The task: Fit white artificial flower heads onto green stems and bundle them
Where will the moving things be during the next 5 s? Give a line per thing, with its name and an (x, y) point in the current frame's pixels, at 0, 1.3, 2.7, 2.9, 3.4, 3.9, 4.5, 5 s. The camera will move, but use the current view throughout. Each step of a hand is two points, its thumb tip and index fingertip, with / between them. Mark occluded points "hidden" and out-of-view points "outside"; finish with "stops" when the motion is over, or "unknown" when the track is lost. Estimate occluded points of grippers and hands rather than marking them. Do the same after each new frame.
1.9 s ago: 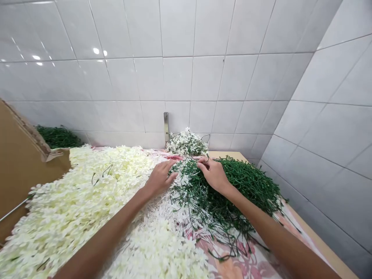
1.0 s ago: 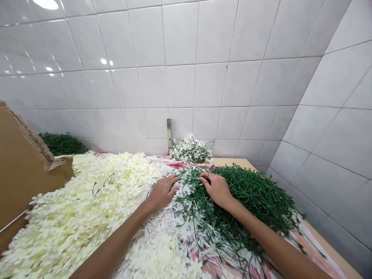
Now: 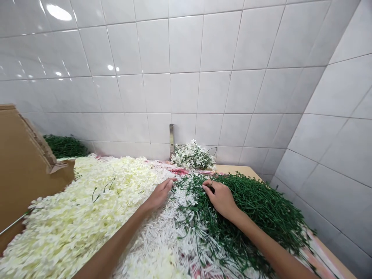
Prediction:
green two-pronged stem: (210, 183) (230, 171) (238, 170) (239, 172) (236, 173) (230, 176) (193, 211) (191, 211)
white artificial flower head: hidden hidden hidden hidden hidden (182, 261) (175, 208) (181, 211)
left hand: (173, 182)/(177, 178) (159, 181)/(161, 182) (177, 260)/outside (177, 252)/(166, 271) (178, 255)/(172, 269) (180, 251)/(177, 264) (173, 207)/(169, 215) (180, 208)/(175, 219)
right hand: (206, 186)/(203, 189) (218, 170)/(219, 172) (223, 171)/(223, 172) (222, 170)/(223, 173) (221, 173)/(222, 175) (217, 177)/(217, 178) (196, 209)/(210, 231) (196, 207)/(196, 210)

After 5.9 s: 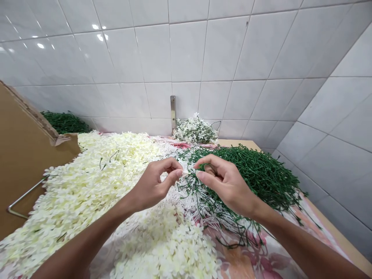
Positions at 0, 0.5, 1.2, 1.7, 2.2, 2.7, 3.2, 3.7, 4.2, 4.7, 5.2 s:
green two-pronged stem: (194, 174) (195, 173) (193, 176) (192, 177) (191, 176) (190, 177) (191, 176) (191, 181) (190, 184) (192, 176) (192, 173)
white artificial flower head: (185, 173) (186, 171) (187, 175) (188, 176) (188, 177) (186, 177) (186, 175) (186, 179) (186, 183) (186, 176) (187, 172)
left hand: (183, 170)/(181, 178) (182, 170)/(180, 178) (184, 174)/(184, 180) (183, 174)/(185, 180) (182, 177)/(186, 183) (182, 176)/(184, 182) (182, 173)/(182, 176) (185, 177)/(181, 187) (186, 180)/(176, 193) (191, 181)/(192, 176) (187, 174)/(188, 179)
right hand: (197, 172)/(195, 171) (201, 165)/(203, 178) (195, 174)/(195, 184) (193, 175)/(195, 187) (193, 176)/(195, 188) (191, 176)/(194, 189) (194, 174)/(194, 183) (194, 179)/(202, 194) (193, 183)/(207, 196) (193, 178)/(204, 193) (195, 174)/(197, 184)

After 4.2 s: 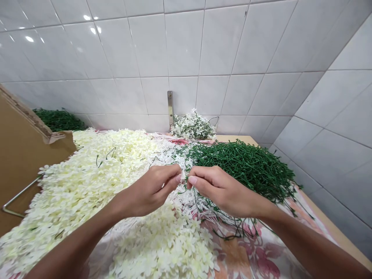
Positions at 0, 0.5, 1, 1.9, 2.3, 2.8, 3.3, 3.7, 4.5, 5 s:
green two-pronged stem: (187, 179) (189, 171) (189, 169) (187, 172) (186, 172) (186, 171) (213, 145) (218, 143) (214, 146) (214, 148)
white artificial flower head: (183, 178) (182, 171) (183, 168) (184, 172) (183, 172) (182, 171) (208, 142) (212, 140) (208, 144) (208, 145)
left hand: (183, 175)/(172, 189) (187, 176)/(189, 171) (183, 169)/(184, 174) (175, 171)/(181, 176) (175, 170)/(181, 177) (178, 170)/(181, 176) (171, 183)/(172, 187) (177, 187)/(182, 187) (167, 192)/(167, 195) (179, 205)/(187, 210)
right hand: (189, 178)/(203, 190) (190, 173)/(200, 187) (191, 169)/(194, 179) (189, 172)/(189, 180) (188, 172)/(189, 181) (187, 172)/(188, 180) (214, 147)/(213, 154) (220, 145)/(219, 152) (216, 148)/(218, 156) (216, 149)/(217, 158)

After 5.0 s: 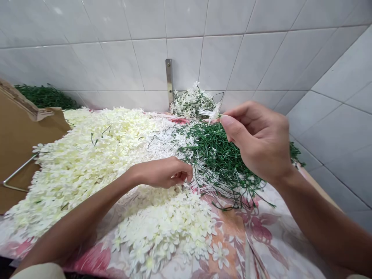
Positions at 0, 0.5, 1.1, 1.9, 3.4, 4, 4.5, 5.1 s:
green two-pronged stem: (221, 116) (221, 118) (220, 120) (218, 122) (236, 113) (246, 111) (220, 88) hidden
white artificial flower head: (214, 114) (214, 116) (213, 117) (212, 118) (227, 109) (239, 105) (217, 78) (219, 89)
white artificial flower head: hidden hidden hidden hidden (149, 184) (141, 178) (167, 143) (179, 131)
left hand: (179, 181)/(186, 185) (170, 167)/(173, 174) (134, 185)/(135, 196) (137, 185)/(139, 194) (147, 186)/(149, 190) (144, 174)/(145, 171) (168, 139)/(164, 132) (176, 125)/(169, 121)
right hand: (223, 118)/(224, 129) (223, 119)/(226, 129) (223, 123)/(223, 129) (222, 124)/(223, 129) (236, 117)/(237, 123) (248, 113)/(247, 124) (219, 88)/(219, 108) (201, 121)/(215, 107)

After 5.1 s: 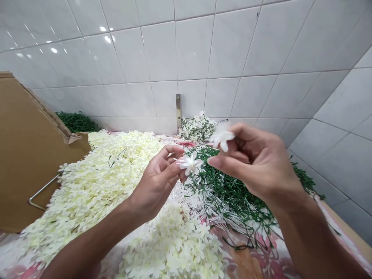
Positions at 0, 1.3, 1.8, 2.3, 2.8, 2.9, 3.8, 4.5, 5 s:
green two-pronged stem: hidden (206, 151) (195, 150) (195, 154) (193, 155) (193, 155) (243, 128) (195, 152) (205, 153)
white artificial flower head: (221, 137) (198, 145) (190, 144) (190, 148) (186, 149) (187, 149) (241, 117) (171, 155) (176, 147)
white artificial flower head: (191, 164) (181, 156) (178, 153) (178, 155) (178, 155) (179, 154) hidden (180, 164) (176, 162)
left hand: (188, 160)/(182, 153) (178, 154)/(177, 157) (176, 155)/(174, 153) (174, 156)/(173, 155) (175, 154)/(177, 154) (177, 153)/(179, 153) (191, 165)/(192, 155) (179, 153)/(176, 153) (183, 157)/(182, 159)
right hand: (209, 160)/(219, 150) (182, 162)/(191, 169) (180, 157)/(190, 170) (181, 157)/(192, 173) (178, 160)/(195, 174) (179, 159)/(196, 172) (230, 128)/(231, 140) (180, 164)/(177, 163) (180, 158)/(181, 158)

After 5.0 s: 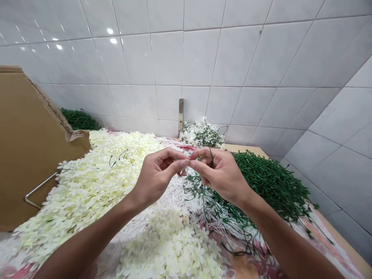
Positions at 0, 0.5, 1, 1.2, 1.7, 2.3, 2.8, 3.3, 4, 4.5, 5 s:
green two-pronged stem: (212, 157) (211, 157) (207, 163) (208, 161) (211, 156) (213, 156) (212, 185) (216, 189) (213, 189) (209, 186) (213, 187)
white artificial flower head: (183, 151) (187, 144) (189, 143) (188, 142) (198, 153) (198, 155) (191, 201) (194, 214) (191, 207) (185, 203) (191, 209)
white artificial flower head: (184, 165) (181, 163) (190, 169) (190, 168) (182, 158) (180, 158) (179, 161) stops
left hand: (190, 161)/(189, 162) (183, 157)/(183, 157) (188, 166)/(188, 161) (187, 167)/(188, 161) (181, 162)/(183, 153) (181, 161)/(181, 155) (180, 164)/(173, 160) (179, 166)/(165, 163) (180, 163)/(165, 160) (179, 165)/(169, 167) (182, 164)/(166, 168)
right hand: (187, 161)/(188, 161) (192, 163)/(197, 171) (191, 183)/(197, 185) (191, 178)/(197, 182) (188, 167)/(193, 169) (189, 162)/(192, 166) (193, 163)/(189, 167) (197, 169)/(190, 175) (197, 167)/(193, 174) (195, 164)/(191, 169) (195, 165)/(192, 173)

